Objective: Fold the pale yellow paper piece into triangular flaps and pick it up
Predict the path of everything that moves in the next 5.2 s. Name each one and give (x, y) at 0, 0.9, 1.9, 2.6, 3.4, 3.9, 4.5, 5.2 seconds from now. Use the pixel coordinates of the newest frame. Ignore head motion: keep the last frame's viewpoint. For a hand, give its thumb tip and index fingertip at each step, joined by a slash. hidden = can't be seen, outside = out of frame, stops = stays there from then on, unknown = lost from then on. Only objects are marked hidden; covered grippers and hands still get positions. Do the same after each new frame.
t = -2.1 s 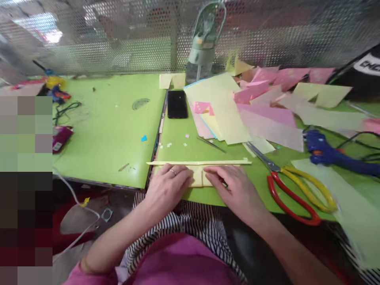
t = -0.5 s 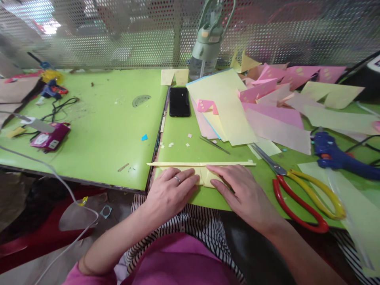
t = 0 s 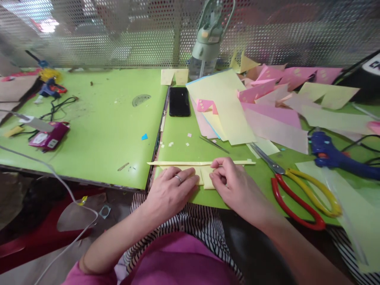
left hand: (196, 185)/(199, 177) (194, 187)/(200, 175) (191, 195)/(200, 181) (207, 212)/(201, 184) (208, 219)/(202, 185) (211, 219)/(201, 180) (209, 213)/(201, 179) (206, 226)/(202, 181)
right hand: (212, 171)/(212, 170) (218, 188)/(210, 184) (215, 191)/(210, 184) (213, 192)/(210, 185) (212, 194)/(212, 186) (210, 195)/(210, 185) stops

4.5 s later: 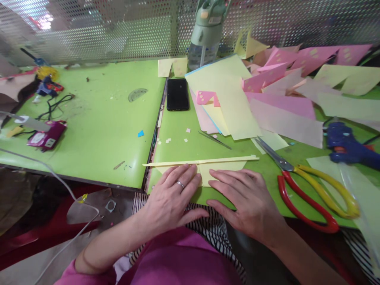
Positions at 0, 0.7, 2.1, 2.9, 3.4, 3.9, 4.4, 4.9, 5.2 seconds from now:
pale yellow folded paper piece: (199, 169) (199, 169) (199, 170) (199, 171) (200, 177) (199, 175) stops
left hand: (207, 212)/(200, 177) (205, 225)/(201, 178) (195, 196)/(199, 178) (198, 216)/(199, 184) (184, 199)/(196, 188) (181, 190)/(192, 184) (182, 196)/(194, 187) (205, 218)/(199, 187) (203, 213)/(198, 185)
right hand: (209, 194)/(209, 184) (208, 194)/(207, 184) (205, 197)/(207, 183) (205, 199)/(205, 177) (200, 208)/(206, 184) (217, 192)/(205, 183) (214, 190)/(211, 184) (206, 201)/(208, 186) (208, 201)/(209, 187)

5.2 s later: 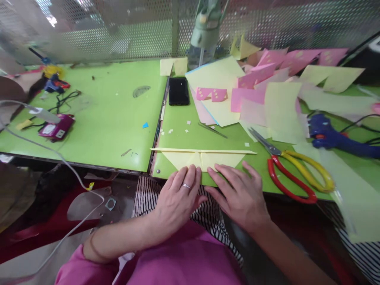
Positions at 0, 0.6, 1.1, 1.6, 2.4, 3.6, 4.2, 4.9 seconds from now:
pale yellow folded paper piece: (201, 159) (197, 142) stops
left hand: (203, 193)/(199, 169) (209, 178)/(195, 151) (214, 181)/(197, 152) (220, 192)/(202, 152) (213, 178)/(195, 147) (218, 184)/(194, 143) (205, 187)/(187, 150) (220, 188)/(199, 149)
right hand: (207, 183)/(208, 170) (210, 162)/(203, 150) (205, 167)/(203, 153) (209, 169)/(206, 153) (206, 171)/(206, 154) (206, 166)/(198, 152) (205, 167)/(198, 152) (222, 163)/(213, 149)

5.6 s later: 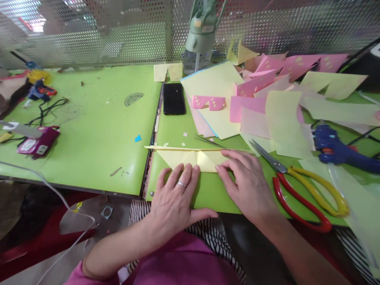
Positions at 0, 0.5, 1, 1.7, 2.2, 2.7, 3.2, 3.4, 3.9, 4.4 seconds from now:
left hand: (219, 215)/(197, 167) (213, 215)/(200, 170) (217, 215)/(201, 170) (217, 218)/(200, 169) (218, 217)/(199, 168) (217, 215)/(200, 169) (218, 214)/(200, 169) (200, 206)/(191, 171) (159, 183)/(163, 177) (195, 190)/(191, 165)
right hand: (218, 166)/(220, 170) (216, 166)/(218, 170) (216, 166)/(207, 158) (216, 170)/(197, 162) (215, 171)/(204, 161) (214, 184)/(211, 169) (224, 189)/(221, 170) (225, 188)/(220, 168) (244, 181)/(238, 167) (214, 171)/(208, 159)

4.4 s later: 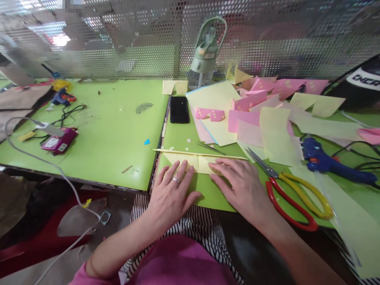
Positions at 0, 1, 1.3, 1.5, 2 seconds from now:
pale yellow folded paper piece: (198, 162) (206, 158) (218, 125) (200, 135) (198, 150)
left hand: (196, 190)/(194, 167) (200, 177)/(205, 153) (191, 140)/(197, 135) (171, 123)/(176, 128) (190, 158)/(191, 153)
right hand: (214, 173)/(209, 163) (228, 150)/(228, 158) (285, 60)/(249, 91) (233, 117)/(219, 114) (207, 150)/(209, 154)

